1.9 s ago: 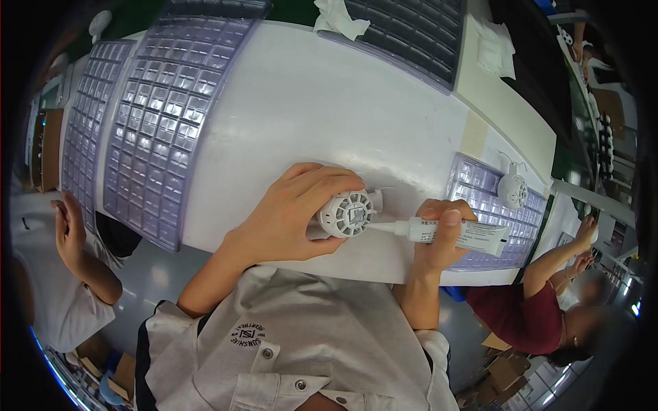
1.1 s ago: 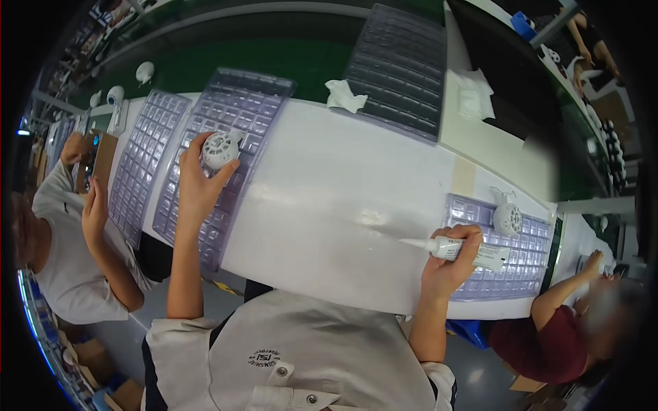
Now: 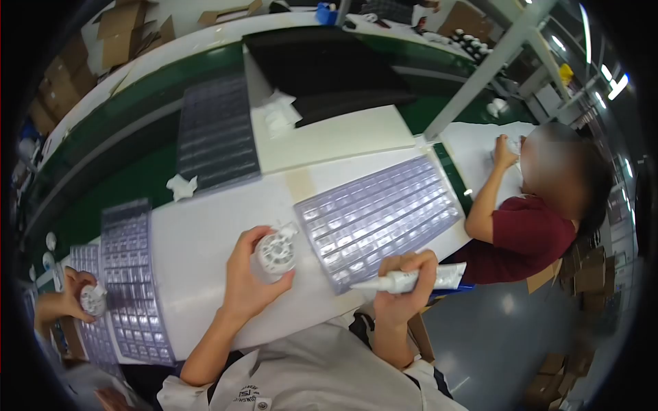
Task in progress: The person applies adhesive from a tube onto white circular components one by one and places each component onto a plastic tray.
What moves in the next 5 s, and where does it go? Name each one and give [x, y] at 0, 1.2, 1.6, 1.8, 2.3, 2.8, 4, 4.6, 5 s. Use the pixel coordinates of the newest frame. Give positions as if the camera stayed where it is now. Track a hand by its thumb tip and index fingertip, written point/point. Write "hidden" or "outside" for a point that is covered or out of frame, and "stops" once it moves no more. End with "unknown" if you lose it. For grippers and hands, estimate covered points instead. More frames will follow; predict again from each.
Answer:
white adhesive tube: [416, 279] [251, 255] [253, 254] [257, 256] [254, 260] [257, 258] [294, 242] [437, 261] [461, 282]
white circular component: [276, 253] hidden hidden [228, 294] hidden hidden [128, 272] stops
right hand: [431, 259]/[405, 272] [235, 247]/[245, 255] [238, 244]/[249, 255] [244, 246]/[251, 257] [235, 250]/[248, 261] [241, 248]/[250, 260] [305, 213]/[292, 235] [464, 244]/[441, 255] [481, 264]/[462, 273]

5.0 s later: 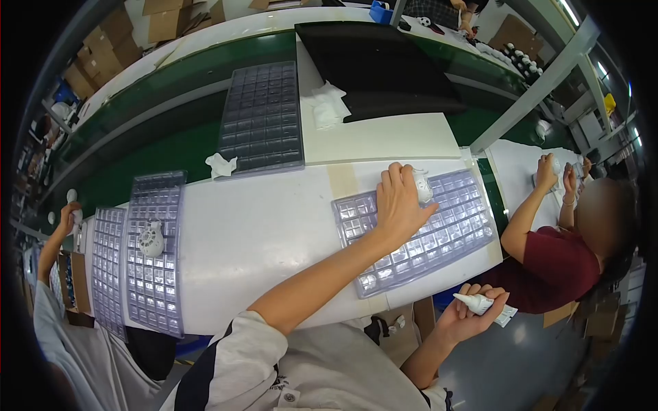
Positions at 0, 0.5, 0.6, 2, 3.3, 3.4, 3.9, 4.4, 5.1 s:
white adhesive tube: [486, 306] [466, 292] [428, 278] [297, 241] [283, 246] [283, 247] [291, 243] [332, 229] [491, 314]
white circular component: [419, 187] [341, 227] [285, 251] hidden hidden [252, 274] [249, 273] [150, 239] [151, 239]
left hand: [429, 202]/[410, 171] [349, 251]/[338, 208] [295, 275]/[285, 233] unknown
right hand: [508, 292]/[489, 297] [489, 272]/[466, 283] [444, 256]/[424, 271] [279, 229]/[290, 243] [265, 236]/[277, 248] [264, 237]/[277, 248] [292, 225]/[288, 237] [350, 197]/[333, 217] [518, 298]/[496, 305]

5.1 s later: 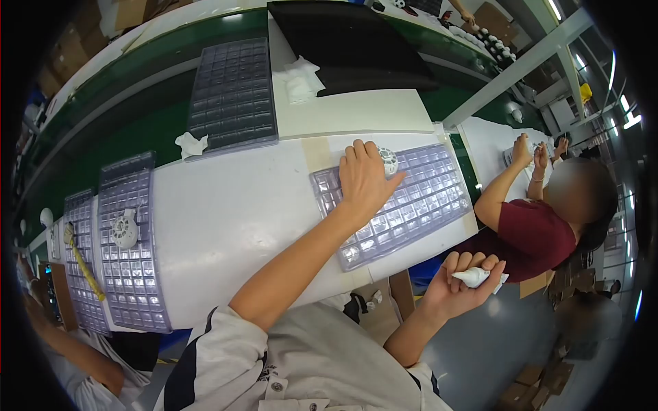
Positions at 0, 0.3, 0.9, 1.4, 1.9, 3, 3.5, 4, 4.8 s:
white adhesive tube: [479, 277] [460, 264] [277, 223] [270, 224] [270, 224] [267, 229] [277, 225] [335, 217] [454, 248]
white circular component: [385, 162] [357, 179] [231, 270] hidden hidden [232, 267] [214, 264] [121, 229] [124, 228]
white circular component: hidden hidden hidden hidden hidden [359, 167] [359, 167] [359, 167] [347, 178]
left hand: [397, 178]/[373, 152] [364, 197]/[353, 160] [232, 287]/[227, 251] unknown
right hand: [503, 261]/[484, 268] [487, 240]/[464, 254] [257, 211]/[267, 226] [252, 213]/[264, 227] [251, 211]/[264, 226] [247, 223]/[259, 233] [281, 205]/[277, 221] [364, 190]/[332, 205] [484, 231]/[457, 237]

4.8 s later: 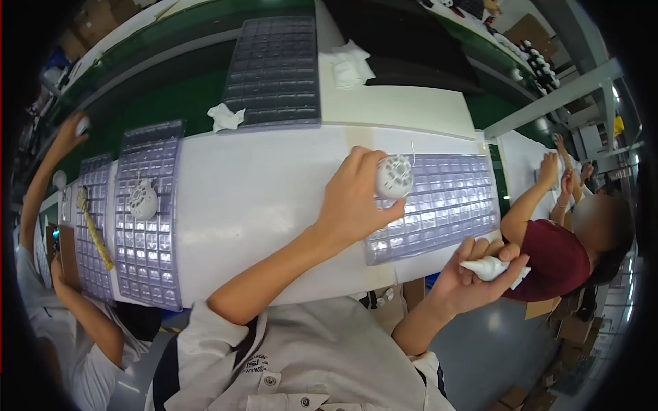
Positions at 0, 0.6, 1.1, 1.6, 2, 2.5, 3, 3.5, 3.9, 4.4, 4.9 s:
white adhesive tube: [493, 269] [321, 214] [317, 216] [318, 217] [321, 223] [319, 223] [330, 221] [377, 220] [420, 252] [456, 289] [410, 230]
white circular component: [394, 177] [259, 247] [259, 249] [258, 248] [258, 247] [256, 247] [255, 247] [150, 209] [143, 198] stops
white circular component: hidden hidden hidden hidden hidden [406, 164] [406, 164] [406, 164] [406, 164] [410, 164] [275, 226]
left hand: [392, 201]/[380, 159] [257, 264]/[250, 220] stops
right hand: [523, 257]/[499, 259] [304, 198]/[308, 213] [303, 200]/[308, 215] [303, 204]/[306, 213] [308, 211]/[308, 220] [302, 213]/[305, 222] [318, 204]/[320, 218] [404, 189]/[382, 204] [443, 226]/[421, 240] [479, 271]/[459, 280] [433, 204]/[412, 221]

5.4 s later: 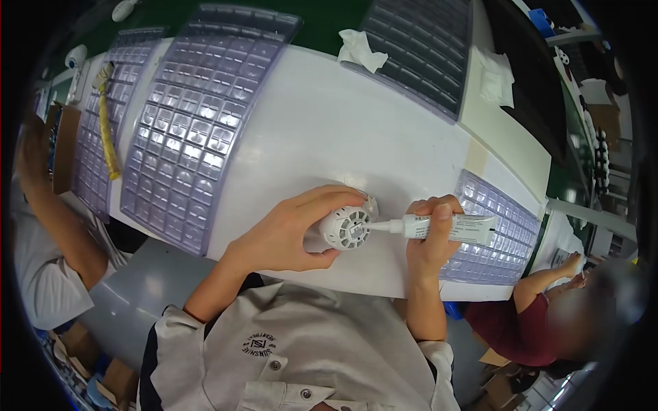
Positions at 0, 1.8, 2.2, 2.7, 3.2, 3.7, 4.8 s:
white adhesive tube: [445, 228] [443, 235] [448, 238] [477, 241] [528, 329] [521, 337] [445, 240]
white circular component: [347, 227] hidden [345, 223] [202, 101] [255, 124] [255, 124] hidden
white circular component: hidden hidden [523, 217] [523, 217] [523, 217] [501, 243] hidden
right hand: [439, 200]/[424, 215] [433, 215]/[418, 223] [446, 216]/[430, 223] [507, 227]/[481, 229] [545, 337]/[536, 332] [540, 337]/[529, 334] [445, 214]/[430, 226]

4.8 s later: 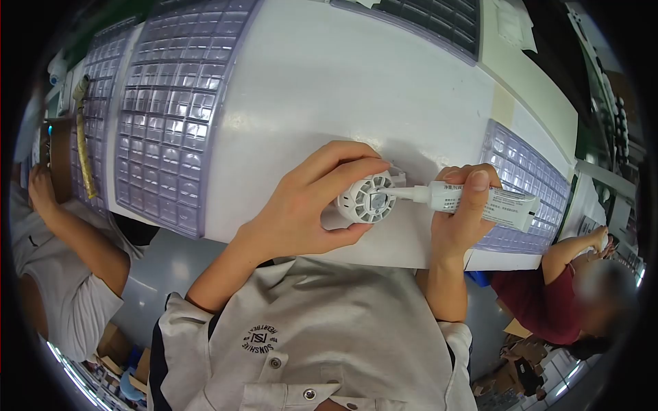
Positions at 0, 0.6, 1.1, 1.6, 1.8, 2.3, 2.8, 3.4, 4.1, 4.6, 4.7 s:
white adhesive tube: [478, 202] [488, 205] [479, 215] [480, 215] [493, 218] [534, 346] [534, 383] [542, 361] [486, 210] [478, 205] [481, 204]
white circular component: hidden [366, 195] [366, 192] [367, 190] [364, 191] [173, 67] [179, 66] stops
white circular component: hidden hidden hidden hidden hidden [534, 162] [534, 162] [535, 169] [368, 195] stops
right hand: [477, 170]/[459, 186] [490, 174]/[471, 189] [473, 187]/[453, 196] [473, 187]/[457, 194] [499, 195]/[475, 198] [543, 371]/[537, 313] [538, 369]/[534, 370] [545, 373]/[550, 360] [485, 181]/[468, 190] [477, 178]/[461, 189] [476, 178]/[462, 189]

